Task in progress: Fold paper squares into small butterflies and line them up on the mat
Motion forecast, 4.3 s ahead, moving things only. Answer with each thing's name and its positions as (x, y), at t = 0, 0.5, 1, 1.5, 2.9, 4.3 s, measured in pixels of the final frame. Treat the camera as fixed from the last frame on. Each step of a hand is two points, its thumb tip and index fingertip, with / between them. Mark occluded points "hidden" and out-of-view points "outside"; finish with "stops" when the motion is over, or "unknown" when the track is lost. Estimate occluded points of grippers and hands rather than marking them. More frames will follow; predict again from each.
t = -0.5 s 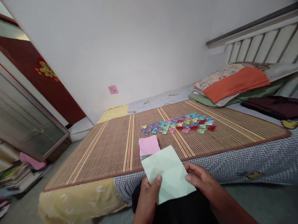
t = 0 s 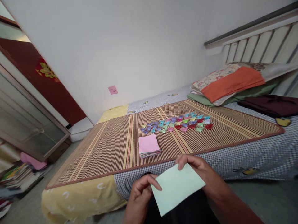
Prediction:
light green paper square: (177, 187) (174, 187) (172, 184) (178, 186) (159, 135) (143, 122)
left hand: (157, 182)/(158, 188) (169, 183)/(169, 187) (167, 176)/(171, 176) (163, 171)/(165, 166) (153, 134)/(154, 140) (142, 122)/(143, 123)
right hand: (181, 165)/(183, 172) (176, 155)/(168, 158) (169, 171)/(167, 169) (177, 172)/(173, 183) (166, 123)/(161, 129) (154, 120)/(153, 117)

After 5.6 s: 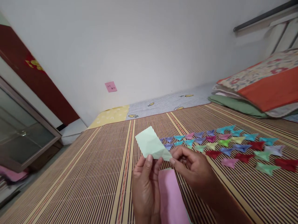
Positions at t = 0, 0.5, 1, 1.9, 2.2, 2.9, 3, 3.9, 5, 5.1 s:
light green paper square: (153, 145) (158, 144) (161, 145) (165, 148) (177, 154) (162, 156) (163, 155) (165, 153) (177, 171) (175, 171)
left hand: (154, 154)/(150, 155) (155, 154)/(154, 157) (162, 154)/(159, 154) (169, 157)/(170, 159) (155, 151)/(170, 160) (160, 153)/(165, 152) (161, 153)/(166, 152) (163, 156)/(164, 164) (173, 166)/(177, 166) (171, 167)/(176, 166)
right hand: (170, 157)/(174, 165) (171, 154)/(175, 166) (173, 154)/(180, 166) (174, 157)/(174, 154) (181, 154)/(179, 157) (174, 163)/(174, 169) (175, 159)/(177, 167) (180, 159)/(179, 160) (180, 157)/(180, 159) (178, 164)/(179, 161)

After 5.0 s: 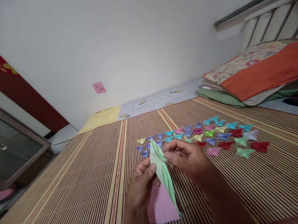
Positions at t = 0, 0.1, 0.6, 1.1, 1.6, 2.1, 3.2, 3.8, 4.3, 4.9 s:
light green paper square: (161, 168) (160, 168) (164, 171) (164, 171) (164, 171) (164, 171) (159, 156) (151, 161) (148, 162) (153, 161)
left hand: (158, 163)/(163, 163) (156, 164)/(162, 163) (160, 166)/(165, 163) (160, 166)/(166, 163) (160, 166)/(166, 166) (160, 166)/(165, 166) (151, 152)/(150, 147) (152, 161)/(146, 144) (147, 162)/(146, 152) (153, 157)/(153, 153)
right hand: (163, 154)/(164, 156) (161, 161)/(163, 158) (160, 157)/(161, 159) (159, 158)/(161, 159) (160, 156)/(162, 159) (161, 158)/(161, 158) (163, 154)/(167, 162) (162, 157)/(153, 158) (157, 151)/(152, 149) (154, 151)/(156, 155)

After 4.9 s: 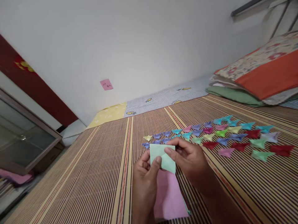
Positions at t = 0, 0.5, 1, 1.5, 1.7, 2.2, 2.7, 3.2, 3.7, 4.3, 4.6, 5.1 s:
light green paper square: (163, 157) (157, 155) (168, 157) (156, 155) (160, 161) (161, 160) (147, 155) (151, 155) (160, 156) (169, 178) (165, 163) (165, 159)
left hand: (164, 153)/(163, 149) (151, 150)/(151, 151) (170, 157)/(171, 160) (152, 150)/(150, 152) (158, 152)/(154, 149) (155, 151)/(153, 149) (147, 152)/(141, 138) (146, 150)/(141, 147) (154, 151)/(151, 148) (167, 160)/(162, 160) (149, 148)/(157, 147) (164, 157)/(161, 153)
right hand: (165, 148)/(166, 151) (161, 160)/(165, 164) (171, 144)/(175, 151) (167, 169)/(167, 170) (173, 153)/(170, 152) (175, 145)/(171, 143) (162, 162)/(162, 151) (166, 156)/(163, 150) (172, 151)/(167, 140) (170, 168)/(165, 168) (168, 154)/(168, 158) (169, 148)/(167, 152)

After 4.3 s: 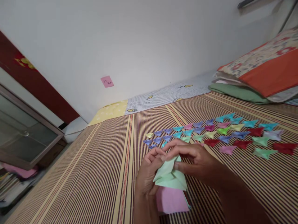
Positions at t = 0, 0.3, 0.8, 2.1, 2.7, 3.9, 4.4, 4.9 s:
light green paper square: (170, 174) (166, 159) (166, 155) (167, 161) (160, 146) (160, 152) (163, 153) (163, 153)
left hand: (168, 157)/(164, 156) (150, 144)/(158, 144) (165, 154)/(163, 150) (165, 150)/(167, 155) (157, 147)/(156, 146) (156, 147)/(156, 146) (163, 150)/(161, 156) (166, 149)/(162, 157)
right hand: (171, 164)/(166, 164) (170, 151)/(169, 154) (171, 144)/(169, 148) (167, 145)/(166, 154) (169, 144)/(167, 145) (169, 149)/(164, 145) (165, 146)/(167, 155) (166, 146)/(167, 153)

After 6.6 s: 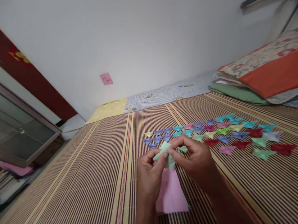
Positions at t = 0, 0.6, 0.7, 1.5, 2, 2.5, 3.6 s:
light green paper square: (165, 155) (165, 156) (165, 155) (160, 153) (163, 156) (167, 157) (168, 160)
left hand: (169, 152)/(170, 157) (167, 151)/(169, 160) (166, 150)/(168, 159) (160, 147)/(157, 153) (165, 149)/(159, 155) (171, 150)/(165, 155) (170, 154)/(170, 161)
right hand: (172, 149)/(172, 153) (169, 147)/(168, 148) (168, 147)/(169, 150) (166, 148)/(169, 154) (167, 146)/(170, 150) (170, 146)/(172, 146) (168, 150)/(167, 146)

